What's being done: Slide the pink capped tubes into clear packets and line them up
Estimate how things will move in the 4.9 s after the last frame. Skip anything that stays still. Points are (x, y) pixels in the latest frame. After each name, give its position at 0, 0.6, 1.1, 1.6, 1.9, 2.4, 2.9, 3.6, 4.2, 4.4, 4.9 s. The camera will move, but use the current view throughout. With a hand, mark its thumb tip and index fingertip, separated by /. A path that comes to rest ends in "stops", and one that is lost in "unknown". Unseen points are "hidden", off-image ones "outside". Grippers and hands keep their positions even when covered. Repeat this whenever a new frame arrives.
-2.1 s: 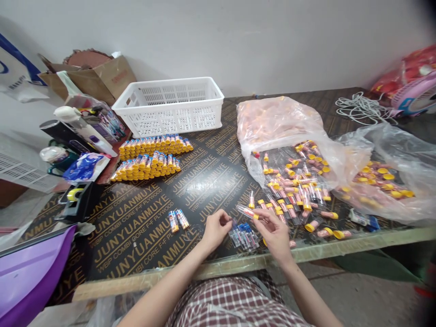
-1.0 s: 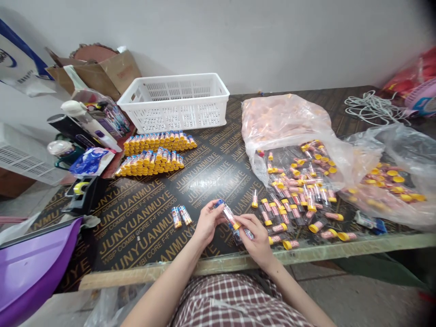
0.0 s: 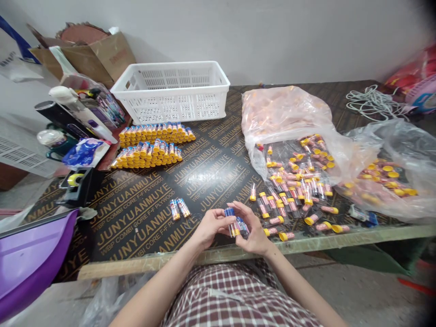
pink tube with yellow cap: (232, 223) (191, 210) (176, 207) stops
clear packet with blue top: (231, 220) (189, 207) (175, 204) stops
pink tube with yellow cap: (253, 192) (253, 192) (254, 190) (253, 194) (253, 202) (253, 204) (249, 204) (229, 207) (232, 220) stops
clear packet with blue top: hidden hidden hidden (234, 221) (234, 218) (232, 223) (226, 198) (222, 201) (230, 215) (231, 218) (230, 219)
left hand: (237, 219)/(235, 218) (195, 205)/(189, 208) (183, 199)/(173, 206) (230, 218)/(228, 219) (231, 217)/(229, 215) (226, 217)/(229, 218) (222, 194)/(219, 195) (222, 194)/(221, 196) (234, 209)/(234, 214) (237, 214)/(237, 217) (237, 215)/(236, 217)
right hand: (239, 235)/(235, 204) (242, 205)/(248, 183) (253, 194)/(251, 185) (258, 201)/(255, 193) (258, 207)/(256, 201) (256, 209)/(255, 202) (256, 215)/(254, 206) (240, 220)/(234, 211) (238, 227)/(234, 200) (238, 232)/(232, 202) (238, 233)/(235, 202)

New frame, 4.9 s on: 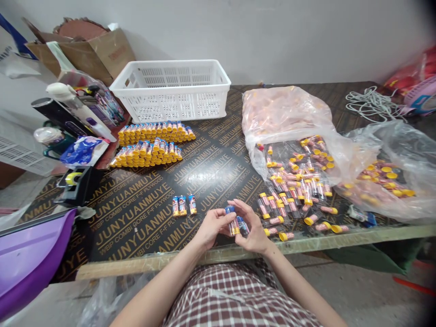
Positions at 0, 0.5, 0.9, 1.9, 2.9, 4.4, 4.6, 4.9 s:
pink tube with yellow cap: (233, 223) (204, 208) (171, 208) stops
clear packet with blue top: (232, 219) (203, 205) (170, 204) stops
pink tube with yellow cap: (262, 209) (264, 208) (266, 207) (253, 203) (230, 215) (162, 208) stops
clear packet with blue top: hidden (230, 224) (230, 224) (226, 202) (226, 207) (162, 206) stops
left hand: (238, 215)/(236, 217) (209, 203)/(202, 208) (177, 197)/(168, 207) (225, 201)/(221, 200) (234, 209)/(231, 207) (167, 203)/(158, 213) (174, 195)/(170, 204) (242, 222)/(239, 218)
right hand: (239, 233)/(235, 202) (239, 220)/(248, 192) (265, 208)/(265, 203) (254, 210)/(257, 203) (241, 222)/(237, 205) (262, 198)/(263, 190) (261, 198)/(260, 190) (261, 197)/(263, 185)

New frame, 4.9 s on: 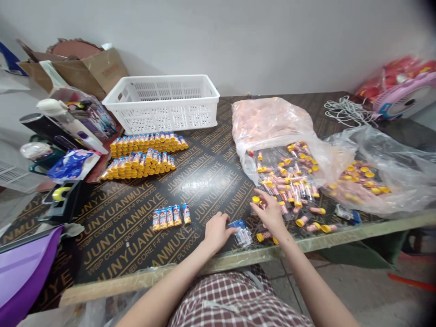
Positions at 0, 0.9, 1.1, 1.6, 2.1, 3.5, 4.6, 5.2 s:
pink tube with yellow cap: (259, 202) (256, 209) (253, 208) (235, 210) (224, 215) (226, 230) (149, 220) (149, 220)
clear packet with blue top: hidden (237, 228) (232, 219) (215, 204) (216, 207) (225, 226) (149, 218) (149, 218)
pink tube with yellow cap: hidden hidden hidden hidden (267, 224) (267, 224) (266, 223) (252, 215)
left hand: (236, 228)/(233, 225) (228, 228)/(231, 229) (228, 218)/(224, 217) (211, 199)/(210, 204) (218, 204)/(215, 203) (229, 222)/(229, 222) (231, 221)/(223, 219) (229, 219)/(225, 219)
right hand: (253, 202)/(254, 190) (252, 210)/(252, 205) (254, 212)/(254, 207) (244, 222)/(241, 213) (236, 225)/(227, 219) (233, 241)/(226, 210) (263, 224)/(261, 224) (249, 216)/(247, 210)

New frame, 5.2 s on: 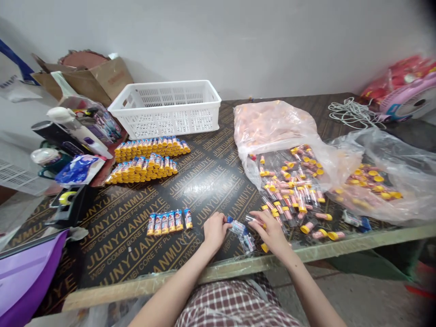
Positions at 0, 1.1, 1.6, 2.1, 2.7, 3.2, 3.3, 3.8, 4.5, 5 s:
pink tube with yellow cap: (255, 221) (243, 214) (237, 215) (225, 220) (229, 232) (228, 234) (228, 234) (199, 214) (191, 217) (203, 209)
clear packet with blue top: (235, 224) (218, 207) (220, 209) (217, 211) (228, 227) (227, 230) (228, 230) (198, 211) (190, 215) (202, 207)
left hand: (231, 224)/(227, 224) (220, 207)/(218, 212) (217, 206)/(216, 215) (221, 208)/(218, 202) (234, 231)/(233, 233) (233, 232)/(232, 231) (233, 232)/(232, 232) (200, 214)/(196, 206) (161, 234)/(162, 216) (182, 227)/(180, 210)
right hand: (251, 221)/(249, 215) (249, 224)/(246, 213) (244, 226)/(239, 214) (238, 232)/(228, 222) (234, 244)/(229, 213) (233, 245)/(231, 211) (232, 244)/(230, 211) (208, 219)/(213, 199) (192, 224)/(193, 209) (204, 214)/(204, 200)

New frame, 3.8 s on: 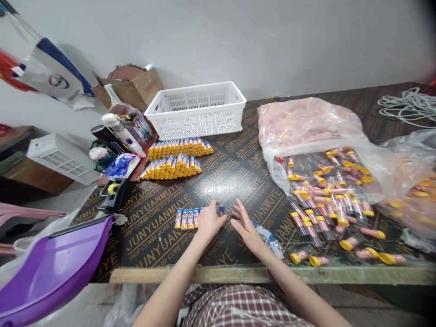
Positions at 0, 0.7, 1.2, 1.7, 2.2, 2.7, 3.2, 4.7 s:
pink tube with yellow cap: hidden hidden hidden hidden (292, 217) (285, 220) (280, 221) (245, 224)
clear packet with blue top: hidden hidden hidden (259, 230) (262, 235) (257, 234) (256, 240) (238, 215)
left hand: (224, 214)/(219, 206) (187, 229)/(187, 213) (206, 226)/(204, 208) (258, 233)/(248, 226) (254, 239)/(254, 237) (253, 239)/(255, 236) (247, 236)/(251, 236) (235, 205)/(233, 207)
right hand: (233, 221)/(238, 201) (217, 223)/(217, 209) (228, 215)/(227, 201) (279, 212)/(278, 203) (288, 218)/(287, 210) (286, 219)/(283, 210) (280, 221)/(276, 217) (257, 239)/(248, 232)

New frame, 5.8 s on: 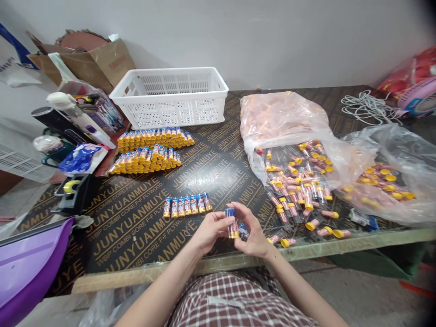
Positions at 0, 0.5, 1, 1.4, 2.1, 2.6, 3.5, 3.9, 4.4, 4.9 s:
pink tube with yellow cap: (232, 225) (230, 225) (225, 221) (214, 200) stops
clear packet with blue top: (232, 222) (230, 222) (224, 217) (214, 199) stops
pink tube with yellow cap: hidden hidden hidden hidden hidden (273, 201) (233, 212) (225, 216) (228, 227) (228, 227)
clear packet with blue top: hidden hidden hidden hidden (234, 230) (222, 222) (213, 208) (218, 208) (227, 222) (227, 223)
left hand: (235, 219)/(236, 222) (234, 219)/(235, 223) (229, 216)/(231, 218) (170, 201)/(169, 200) (234, 231)/(226, 226) (224, 223)/(216, 214) (209, 200)/(210, 205) (221, 206)/(219, 202) (232, 219)/(231, 223) (231, 221)/(230, 223)
right hand: (237, 237)/(232, 205) (236, 238)/(233, 204) (231, 233)/(227, 202) (219, 205)/(208, 187) (264, 201)/(260, 192) (273, 203)/(274, 201) (239, 221)/(236, 215) (235, 225)/(229, 216) (234, 238)/(226, 207) (233, 238)/(230, 206)

